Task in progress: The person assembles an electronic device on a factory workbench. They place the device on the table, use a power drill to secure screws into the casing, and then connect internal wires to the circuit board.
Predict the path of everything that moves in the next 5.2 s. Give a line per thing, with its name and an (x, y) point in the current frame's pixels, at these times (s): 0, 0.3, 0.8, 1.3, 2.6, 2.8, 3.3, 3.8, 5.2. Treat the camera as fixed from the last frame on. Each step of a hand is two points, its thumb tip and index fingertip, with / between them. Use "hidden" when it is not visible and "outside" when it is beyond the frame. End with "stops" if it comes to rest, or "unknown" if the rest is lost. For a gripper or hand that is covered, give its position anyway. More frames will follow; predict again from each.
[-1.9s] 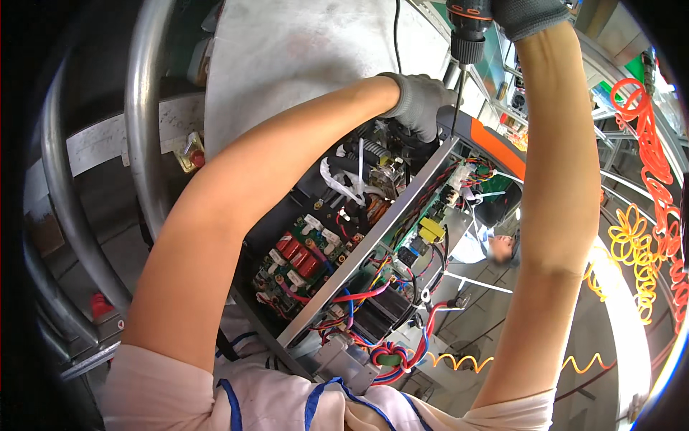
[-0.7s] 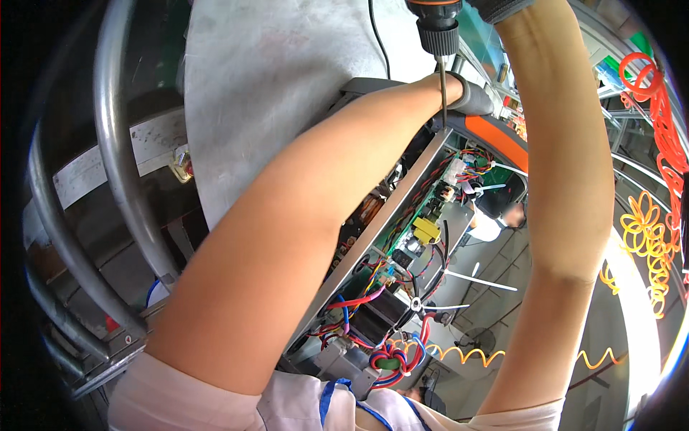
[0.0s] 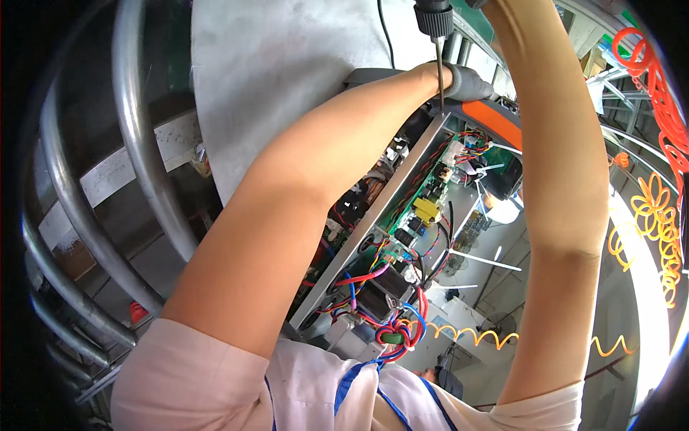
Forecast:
orange and black power drill: (434, 15) (441, 24) (443, 10) hidden (444, 271) (454, 286) (459, 290) (460, 291) (439, 210)
open electronic device with orange trim: (385, 215) (385, 219) (386, 215) (359, 185) (425, 219) (425, 219) (425, 219) (425, 219) (359, 162)
left hand: (478, 95)/(479, 96) (478, 102)/(477, 103) (483, 103)/(482, 102) (324, 76)/(340, 63) (471, 324)/(464, 299) (465, 305)/(459, 287) (458, 295)/(453, 280) (451, 285)/(437, 267) (509, 131)/(492, 118)

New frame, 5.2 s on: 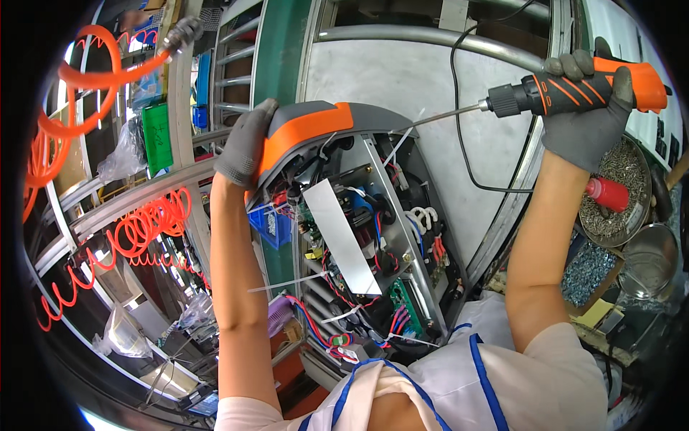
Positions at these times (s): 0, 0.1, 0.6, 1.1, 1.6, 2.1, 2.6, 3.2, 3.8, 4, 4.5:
orange and black power drill: (571, 92) (569, 93) (551, 93) (540, 96) (529, 83) (509, 73) (664, 178) hidden hidden hidden hidden
open electronic device with orange trim: (361, 226) (360, 228) (357, 232) (354, 234) (355, 234) (357, 235) (356, 200) (354, 219) (354, 219) (354, 219) (378, 226)
left hand: (268, 100)/(288, 105) (266, 102)/(282, 112) (266, 134)/(270, 116) (263, 131)/(273, 121) (266, 132)/(275, 116) (258, 122)/(271, 126) (220, 120)/(227, 124) (590, 147)/(597, 162) (545, 337)/(548, 335) (403, 416)/(428, 403) (338, 345)/(340, 332)
right hand: (625, 79)/(590, 38) (625, 84)/(591, 42) (608, 85)/(573, 45) (597, 85)/(562, 46) (577, 47)/(556, 33) (545, 27)/(528, 19) (661, 115)/(616, 102) unknown

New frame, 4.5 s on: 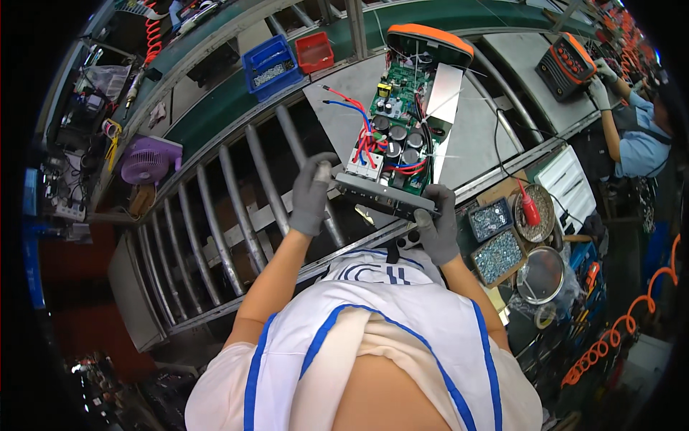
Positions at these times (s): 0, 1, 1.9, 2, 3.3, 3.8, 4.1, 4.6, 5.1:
open electronic device with orange trim: (407, 127) (342, 144) (370, 130) (369, 133) (353, 116) (383, 92) (380, 97) (380, 91) hidden
left hand: (327, 164)/(333, 159) (250, 174)/(254, 164) (260, 179)/(271, 165) (259, 180)/(272, 166) (309, 152)/(326, 150) (408, 183)/(413, 180) (420, 190)/(424, 184) (430, 191)/(432, 180) (439, 196)/(441, 180)
right hand: (414, 212)/(430, 190) (397, 76)/(414, 42) (399, 46)/(399, 37) (401, 51)/(400, 45) (430, 149)/(428, 150) (406, 161)/(406, 167) (401, 172)/(396, 175) (402, 172)/(396, 174) (397, 173)/(390, 174)

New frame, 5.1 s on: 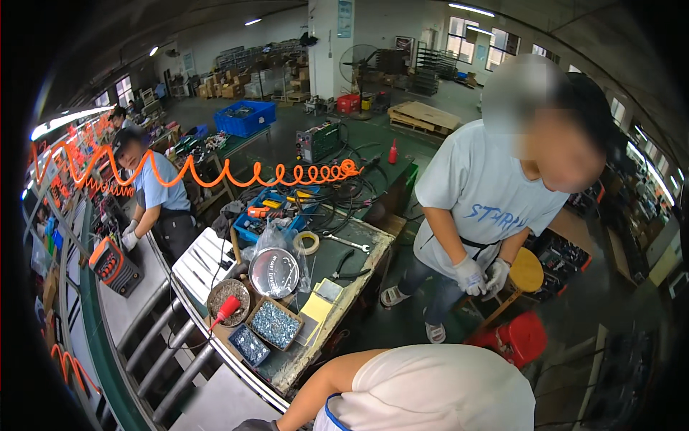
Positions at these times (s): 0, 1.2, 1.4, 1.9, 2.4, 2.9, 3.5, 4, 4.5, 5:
right hand: outside (227, 414)/(229, 420) outside unknown

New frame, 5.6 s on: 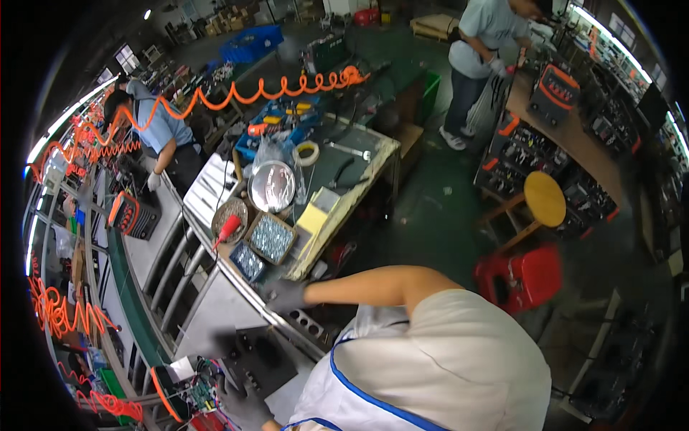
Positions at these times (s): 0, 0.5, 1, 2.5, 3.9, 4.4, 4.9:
open electronic device with orange trim: (221, 377) (244, 337) (243, 345) (218, 384) (220, 371) (221, 368) (217, 360)
left hand: (246, 382)/(227, 379) (239, 356)/(222, 351) (220, 339)/(214, 343) (208, 351)/(210, 346) (224, 368)/(228, 372) (222, 365)/(226, 371) (224, 353)/(221, 360)
right hand: (269, 312)/(267, 303) (438, 122)/(436, 122) (397, 221)/(396, 223) (370, 272)/(368, 271) (311, 150)/(315, 134) (327, 146)/(329, 141) (318, 125)/(328, 112)

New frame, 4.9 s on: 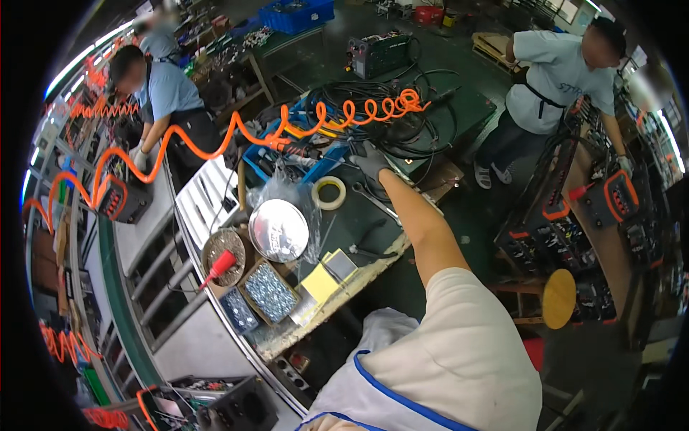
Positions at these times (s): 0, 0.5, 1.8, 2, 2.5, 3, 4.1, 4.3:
open electronic device with orange trim: (205, 407) (213, 404) (216, 423) stops
black power cable: (364, 154) (354, 152) (415, 399) (430, 390) (341, 399) (445, 331) (376, 381) (360, 375)
left hand: (213, 409)/(208, 408) (213, 413)/(207, 412) (315, 430)/(321, 409) (317, 422)/(309, 412) outside/(339, 426) (341, 409)/(345, 407) (313, 399)/(318, 398) (316, 396)/(325, 398)
right hand: (352, 159)/(368, 140) (342, 148)/(350, 149) (477, 378)/(471, 369) (485, 342)/(473, 328) (491, 305)/(494, 298) (526, 213)/(516, 216) (371, 369)/(345, 364) (323, 225)/(317, 205)

